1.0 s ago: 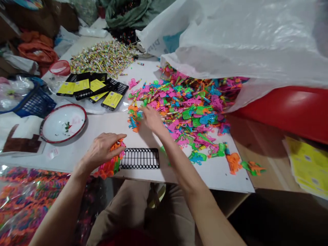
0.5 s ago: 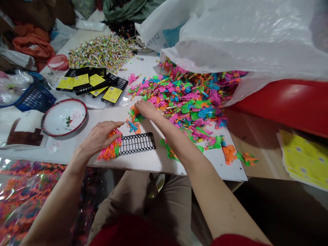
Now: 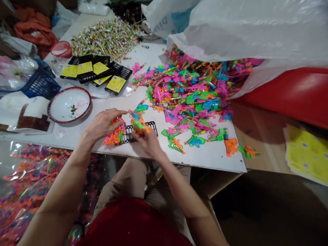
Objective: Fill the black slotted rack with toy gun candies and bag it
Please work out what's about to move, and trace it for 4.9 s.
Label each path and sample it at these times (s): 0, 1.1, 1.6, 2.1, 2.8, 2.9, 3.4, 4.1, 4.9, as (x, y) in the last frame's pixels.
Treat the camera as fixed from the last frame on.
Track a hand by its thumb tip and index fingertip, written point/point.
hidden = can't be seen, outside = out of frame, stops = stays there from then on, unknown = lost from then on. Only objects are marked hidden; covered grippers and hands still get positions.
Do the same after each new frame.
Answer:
green and orange toy gun candy: (140, 126) (121, 136) (123, 133) (123, 134) hidden hidden hidden hidden hidden
green and blue toy gun candy: (141, 108) (141, 108) (141, 108) (137, 98) (124, 128) (122, 128) (125, 132) (123, 132) hidden
blue and orange toy gun candy: (136, 116) (136, 116) (136, 116) (136, 116) (136, 116) (136, 116) (136, 116) (136, 116) (128, 117)
pink toy gun candy: hidden hidden hidden hidden hidden hidden hidden (145, 111) (134, 140)
left hand: (123, 121)/(127, 113) (127, 120)/(128, 111) (126, 119)/(128, 112) (127, 120)/(128, 114) (134, 124)/(132, 109) (133, 122)/(131, 112) (132, 124)/(127, 123) (128, 122)/(124, 121) (128, 120)/(125, 119)
right hand: (136, 128)/(135, 126) (126, 141)/(124, 140) (120, 148)/(117, 134) (147, 95)/(144, 95) (130, 129)/(126, 129) (130, 129)/(127, 130) (147, 95)/(145, 95) (151, 116)/(150, 114) (128, 144)/(128, 143)

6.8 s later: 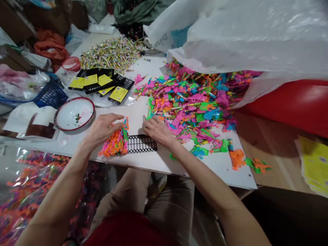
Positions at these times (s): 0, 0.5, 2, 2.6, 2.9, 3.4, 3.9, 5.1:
green and blue toy gun candy: (150, 113) (143, 117) (128, 136) (130, 135) (129, 137) (130, 137) hidden hidden
pink toy gun candy: hidden hidden hidden (179, 114) (144, 136) (134, 149) (132, 147) (132, 147)
left hand: (123, 120)/(123, 117) (131, 129)/(128, 126) (132, 131)/(132, 123) (135, 134)/(137, 122) (135, 134)/(136, 126) (136, 133)/(138, 125) (136, 131)/(137, 124) (136, 134)/(138, 124)
right hand: (152, 127)/(149, 129) (146, 128)/(147, 127) (133, 138)/(133, 135) (178, 113)/(178, 110) (143, 146)/(144, 143) (133, 153)/(132, 152) (133, 154)/(134, 142) (127, 156)/(130, 141)

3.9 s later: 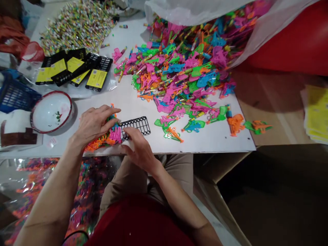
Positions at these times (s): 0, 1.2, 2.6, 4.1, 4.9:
black slotted rack: (119, 132) (116, 138) (118, 137) (115, 138) (119, 137)
blue toy gun candy: hidden hidden (141, 109) (123, 124) (120, 131)
left hand: (118, 120)/(120, 111) (120, 123)/(120, 112) (121, 125)/(123, 117) (128, 127)/(126, 108) (128, 122)/(120, 117)
right hand: (121, 145)/(119, 132) (113, 149)/(111, 132) (146, 114)/(144, 113) (126, 128)/(125, 127) (159, 91)/(156, 92)

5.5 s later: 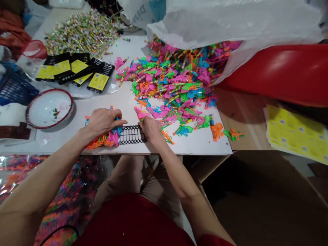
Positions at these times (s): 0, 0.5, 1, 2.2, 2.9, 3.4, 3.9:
pink and orange toy gun candy: (141, 114) (129, 135) (128, 137) (121, 133) (117, 135) stops
left hand: (127, 120)/(118, 118) (125, 118)/(117, 115) (125, 117)/(117, 115) (124, 116)/(117, 115) (123, 117)/(119, 121) (123, 120)/(118, 119) (113, 115)/(113, 109)
right hand: (142, 122)/(146, 123) (124, 139)/(123, 136) (126, 141)/(123, 141) (124, 142)/(122, 134) (113, 143)/(112, 130) (155, 120)/(151, 116) (165, 87)/(163, 86)

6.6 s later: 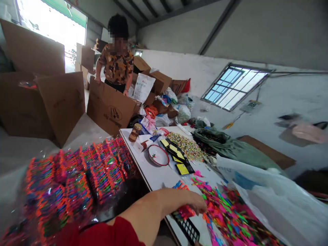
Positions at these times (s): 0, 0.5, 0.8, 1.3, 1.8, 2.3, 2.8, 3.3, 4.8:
black slotted rack: (186, 222) (186, 222) (186, 222) (186, 222) (186, 211) (184, 210) (184, 211) (182, 211) (180, 207)
pink and green toy gun candy: hidden hidden hidden outside (201, 216) (200, 215) (194, 213) (193, 214) hidden

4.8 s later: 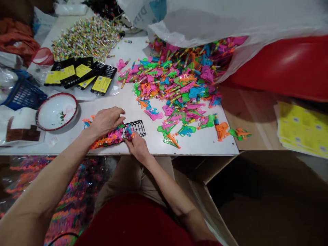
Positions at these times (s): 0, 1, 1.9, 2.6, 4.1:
green and pink toy gun candy: (128, 135) (122, 132) (120, 134) (122, 133) hidden
left hand: (124, 117)/(124, 113) (125, 118)/(125, 114) (126, 118)/(125, 116) (126, 117)/(126, 116) (131, 119)/(130, 113)
right hand: (127, 140)/(128, 140) (121, 141)/(119, 134) (117, 144)/(118, 137) (184, 76)/(186, 74) (133, 126)/(130, 123)

